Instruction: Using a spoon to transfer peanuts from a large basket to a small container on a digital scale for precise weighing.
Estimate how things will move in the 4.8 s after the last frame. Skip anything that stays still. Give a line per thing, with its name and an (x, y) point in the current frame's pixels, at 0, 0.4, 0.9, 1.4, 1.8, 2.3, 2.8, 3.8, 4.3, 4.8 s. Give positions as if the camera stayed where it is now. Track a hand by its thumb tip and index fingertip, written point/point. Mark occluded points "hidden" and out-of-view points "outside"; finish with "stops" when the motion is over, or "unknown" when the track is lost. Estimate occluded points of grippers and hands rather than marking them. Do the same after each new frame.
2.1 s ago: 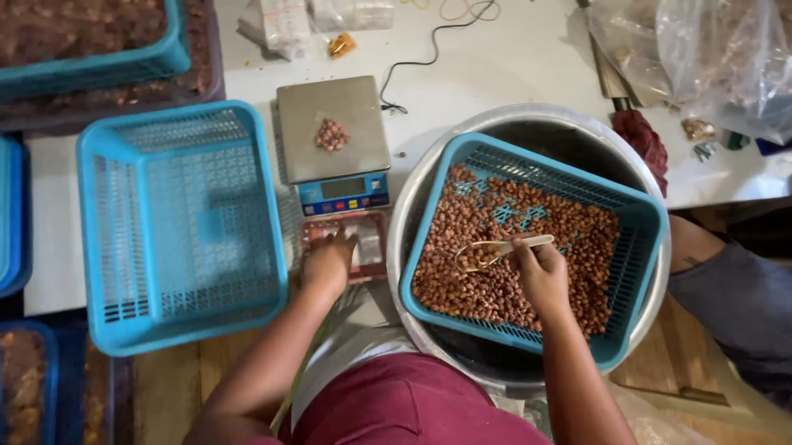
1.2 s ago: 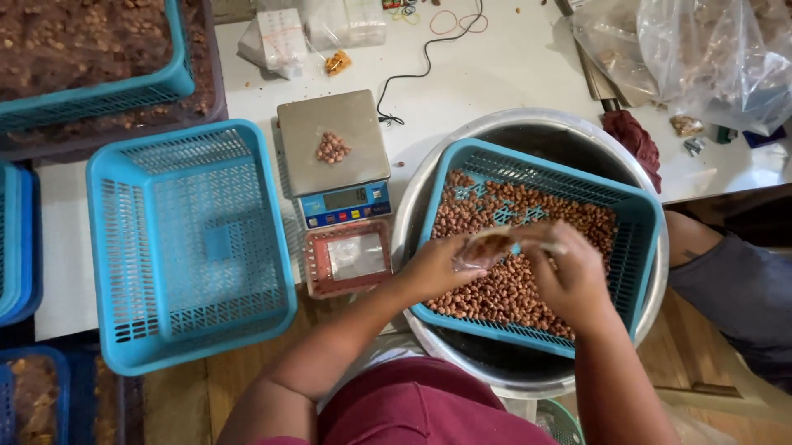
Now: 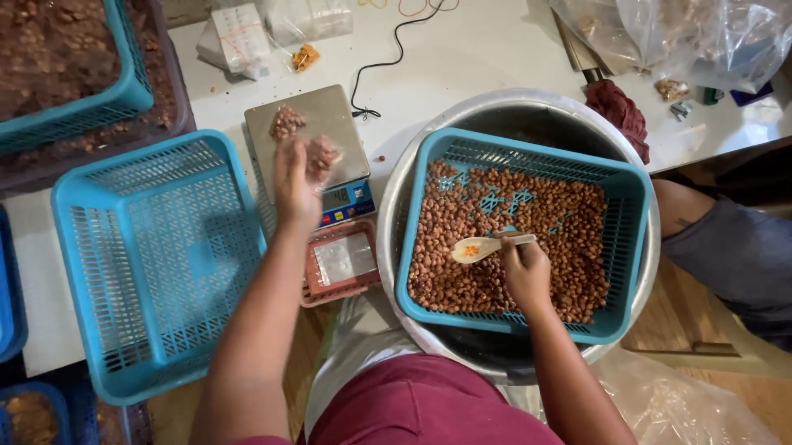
cream plastic spoon with orange flower: (488, 247) (499, 235) (524, 229) (483, 254) (500, 254) (500, 226) (464, 231) (543, 198) (483, 254) (489, 227)
small clear bag of peanuts: (322, 158) (437, 264) (445, 262) (316, 207) (224, 167) (214, 184) stops
small clear bag of peanuts: (287, 122) (287, 122) (287, 122) (278, 126) (218, 163) (217, 180) stops
small clear bag of peanuts: hidden hidden hidden hidden hidden hidden hidden (470, 239) (317, 158) (301, 159)
left hand: (294, 147)/(304, 141) (447, 289)/(456, 253) (459, 274)/(465, 253) (310, 147)/(305, 126) (200, 147)/(222, 151) (261, 179)/(254, 178) (350, 271)/(339, 259) (479, 256)/(477, 223) (328, 158)/(322, 139) (340, 276)/(343, 261)
right hand: (511, 241)/(499, 241) (520, 227)/(510, 233) (552, 229)/(539, 223) (509, 244)/(498, 248) (520, 248)/(511, 246) (525, 223)/(521, 224) (474, 229)/(466, 221) (567, 207)/(552, 199) (485, 252)/(477, 255) (509, 221)/(504, 222)

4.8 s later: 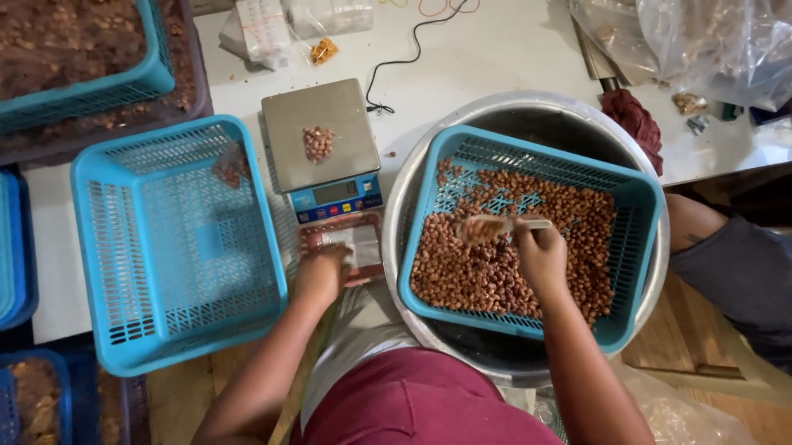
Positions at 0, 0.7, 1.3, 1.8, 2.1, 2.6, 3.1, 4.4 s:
cream plastic spoon with orange flower: (500, 226) (523, 212) (556, 226) (543, 245) (537, 240) (529, 234) (466, 214) (524, 236)
small clear bag of peanuts: (318, 143) (318, 143) (318, 143) (318, 143) (287, 154) (218, 171) (206, 173) (206, 173)
small clear bag of peanuts: hidden (444, 252) (453, 233) (311, 119) (301, 118) stops
left hand: (347, 266)/(351, 252) (460, 271)/(455, 254) (451, 220)/(469, 213) (357, 156)/(337, 127) (266, 142)/(275, 145) (240, 169)/(195, 151) (350, 265)/(353, 251) (419, 227)/(440, 213)
right hand: (521, 221)/(515, 222) (547, 204)/(532, 201) (585, 235)/(575, 222) (566, 250)/(558, 244) (564, 246)/(557, 238) (548, 236)/(544, 229) (482, 215)/(472, 216) (542, 234)/(536, 235)

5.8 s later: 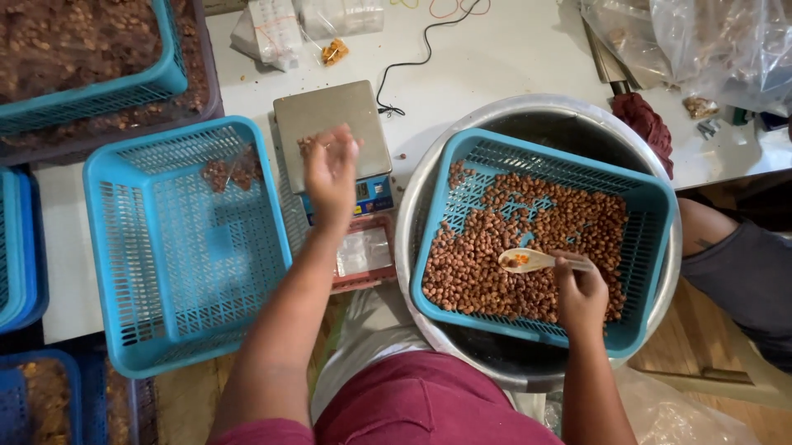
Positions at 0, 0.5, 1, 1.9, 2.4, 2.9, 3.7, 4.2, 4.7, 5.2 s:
cream plastic spoon with orange flower: (541, 261) (614, 307) (676, 302) (668, 299) (666, 301) (667, 302) (666, 300) (663, 302) (649, 296) (613, 321)
large metal basin: (538, 244) (542, 240) (613, 227) (598, 223) (597, 223) (596, 223) (596, 222) (595, 224) (586, 220) (549, 248)
blue basket of loose peanuts: (542, 242) (547, 238) (607, 226) (600, 218) (598, 219) (600, 219) (598, 217) (597, 218) (587, 214) (551, 245)
small clear bag of peanuts: (338, 145) hidden hidden (429, 207) (429, 207) (429, 207) (429, 207) (429, 207) (385, 142) (326, 97)
left hand: (354, 147)/(344, 131) (427, 260)/(399, 227) (443, 200)/(449, 175) (415, 142)/(420, 142) (415, 155)/(420, 149) (398, 165)/(404, 168) (411, 171)/(408, 165) (404, 189)/(410, 186) (382, 115)/(381, 115) (317, 55)/(311, 55)
right hand: (569, 260)/(556, 261) (645, 316)/(636, 309) (688, 320)/(697, 310) (696, 316)/(691, 305) (694, 316)/(689, 306) (696, 317)/(689, 307) (696, 313)/(688, 304) (693, 316)/(685, 306) (675, 310)/(672, 305) (638, 336)/(635, 328)

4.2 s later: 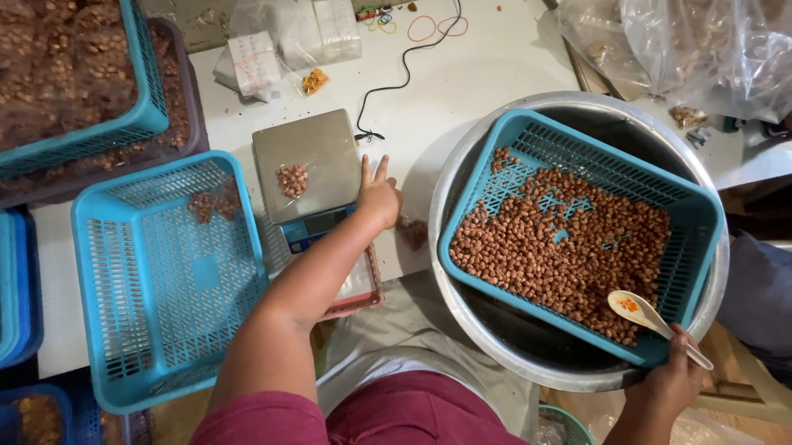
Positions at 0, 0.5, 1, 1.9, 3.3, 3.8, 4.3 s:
cream plastic spoon with orange flower: (653, 321) (638, 316) (601, 343) (546, 292) (539, 281) (549, 274) (504, 283)
large metal basin: (579, 242) (567, 240) (529, 272) (522, 276) stops
blue basket of loose peanuts: (580, 236) (569, 233) (533, 267) stops
small clear bag of peanuts: (412, 232) (348, 176) (287, 136) (481, 271) (287, 157) stops
small clear bag of peanuts: (292, 179) (292, 179) (292, 179) (292, 179) (353, 221) (455, 302) hidden
left hand: (383, 214)/(390, 209) (342, 151)/(341, 151) (274, 98)/(269, 97) (489, 283)/(493, 256) (357, 226)/(349, 226) (469, 319)/(482, 290) (337, 182)/(316, 153)
right hand: (684, 337)/(676, 326) (665, 330)/(662, 325) (626, 360)/(624, 350) (576, 286)/(569, 286) (566, 276)/(556, 271) (581, 275)/(569, 270) (531, 278)/(523, 281)

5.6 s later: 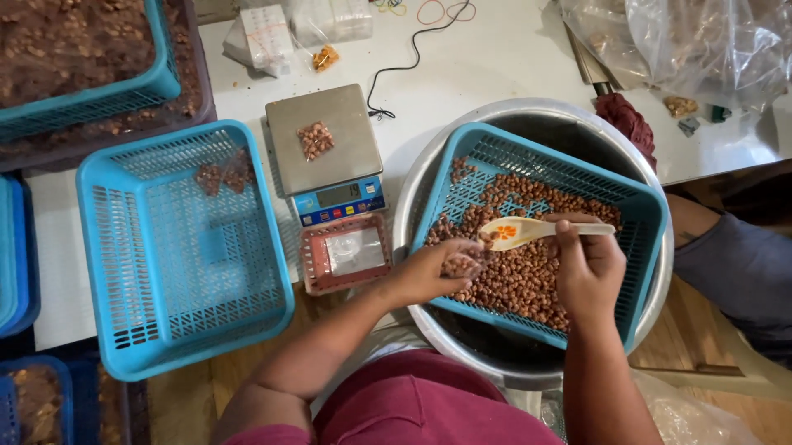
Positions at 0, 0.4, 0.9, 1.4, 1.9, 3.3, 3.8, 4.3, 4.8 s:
cream plastic spoon with orange flower: (538, 230) (539, 231) (566, 234) (568, 242) (571, 253) (544, 210) (554, 197) (478, 237) (493, 224)
small clear bag of peanuts: (462, 262) (466, 262) (370, 195) (253, 148) (169, 183) (164, 187) stops
small clear bag of peanuts: (316, 140) (316, 140) (316, 140) (266, 152) (185, 180) stops
small clear bag of peanuts: hidden hidden hidden hidden hidden (475, 251) (471, 228) (391, 182) (318, 141)
left hand: (468, 288)/(479, 249) (474, 286)/(481, 245) (391, 192)/(396, 191) (268, 138)/(256, 132) (204, 180)/(170, 166) (478, 261)/(471, 253) (479, 241)/(486, 217) (343, 165)/(331, 132) (344, 257)/(347, 240)
right hand: (565, 221)/(551, 220) (572, 219)/(555, 219) (596, 226)/(587, 227) (593, 234)/(591, 231) (592, 240)/(592, 242) (573, 202)/(560, 200) (568, 208)/(554, 207) (484, 234)/(478, 234) (509, 216)/(503, 220)

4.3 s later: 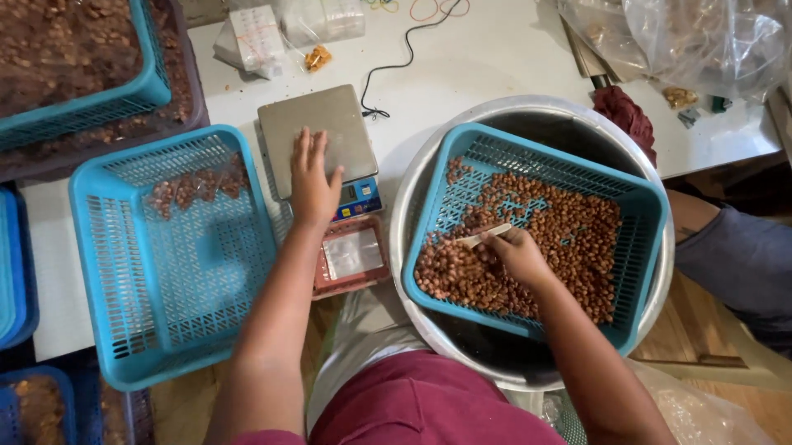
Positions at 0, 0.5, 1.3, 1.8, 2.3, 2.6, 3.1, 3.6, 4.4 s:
cream plastic spoon with orange flower: (479, 237) (493, 226) (524, 225) (514, 249) (527, 242) (539, 235) (550, 224) (504, 245) (548, 232)
small clear bag of peanuts: (388, 188) (313, 147) (313, 147) (313, 147) (313, 147) (348, 159) (469, 254) (404, 215) (290, 148)
small clear bag of peanuts: hidden hidden (474, 247) (413, 172) (289, 129) (291, 126) (291, 126) (291, 126) (456, 243)
left hand: (340, 169)/(326, 136) (344, 260)/(347, 243) (483, 269)/(478, 246) (423, 169)/(433, 166) (335, 153)/(327, 136) (347, 154)/(346, 153) (475, 278)/(483, 231) (335, 170)/(337, 159) (461, 262)/(465, 234)
right hand: (485, 234)/(479, 234) (510, 217)/(503, 221) (546, 229)/(533, 230) (536, 249)/(529, 254) (554, 234)/(539, 233) (565, 231)/(554, 227) (579, 228)/(570, 218) (526, 243)/(516, 243) (574, 231)/(562, 225)

